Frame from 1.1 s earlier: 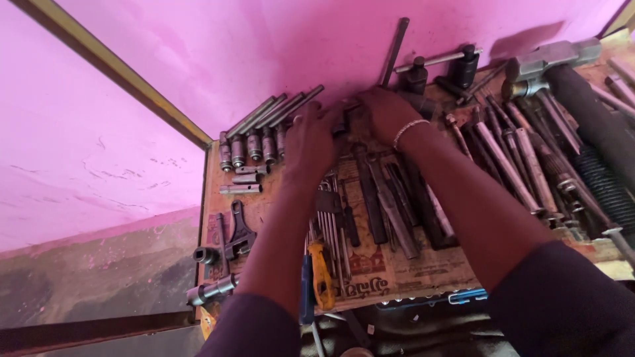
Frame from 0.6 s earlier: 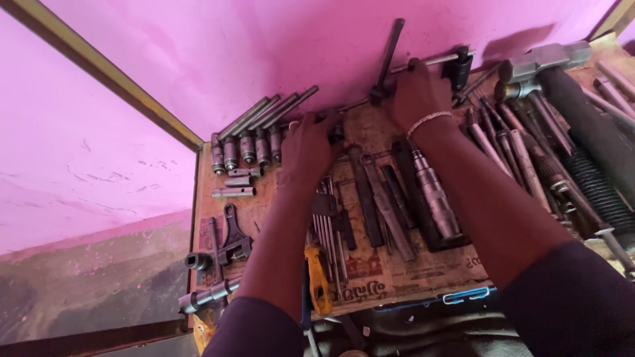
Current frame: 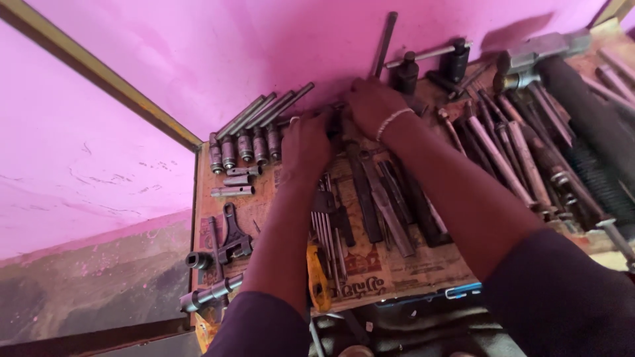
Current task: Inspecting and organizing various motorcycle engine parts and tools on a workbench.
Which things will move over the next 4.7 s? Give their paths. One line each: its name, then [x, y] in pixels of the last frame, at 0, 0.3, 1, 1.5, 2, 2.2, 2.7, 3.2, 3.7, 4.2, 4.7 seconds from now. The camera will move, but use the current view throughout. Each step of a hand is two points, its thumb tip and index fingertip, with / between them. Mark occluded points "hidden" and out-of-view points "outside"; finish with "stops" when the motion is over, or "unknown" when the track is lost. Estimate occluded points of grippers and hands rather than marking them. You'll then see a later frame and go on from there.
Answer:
black T-handle wrench with long socket: [380, 74] [380, 74] [380, 74] [380, 74] [380, 74] [380, 74] [380, 74] [380, 74] [384, 101] [385, 86] hidden
left hand: [338, 137]/[334, 108] [340, 138]/[334, 113] [346, 127]/[331, 101] [343, 118]/[336, 94] [348, 123]/[328, 102] [345, 123]/[330, 100] [346, 129]/[331, 110] [344, 134]/[328, 121] [345, 119]/[314, 113] [338, 103]/[320, 104] [371, 201]/[365, 200]
right hand: [355, 102]/[349, 93] [369, 95]/[362, 92] [360, 99]/[359, 99] [349, 104]/[363, 104] [345, 109]/[354, 109] [349, 111]/[351, 115] [351, 122]/[353, 129] [351, 134]/[352, 133] [397, 104]/[407, 89] [396, 95]/[409, 83] [445, 291]/[447, 232]

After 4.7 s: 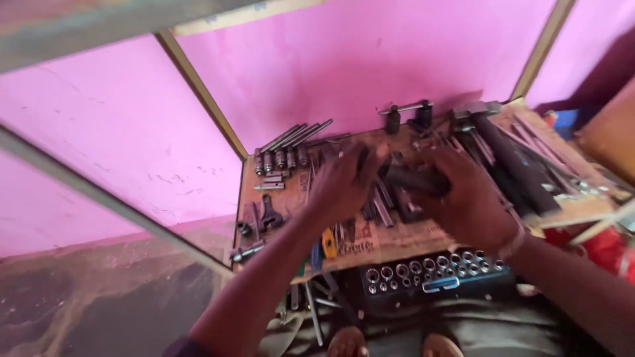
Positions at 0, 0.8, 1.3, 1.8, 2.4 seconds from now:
black T-handle wrench with long socket: [402, 177] [397, 323] [393, 307] [405, 334] [387, 281]
left hand: [377, 155]/[373, 163] [355, 274]/[353, 284] [359, 264]/[349, 287] [407, 303]/[377, 306] [379, 260]/[363, 273]
right hand: [411, 195]/[411, 161] outside/[445, 303] [418, 336]/[423, 286] outside/[396, 332] [369, 352]/[360, 327]

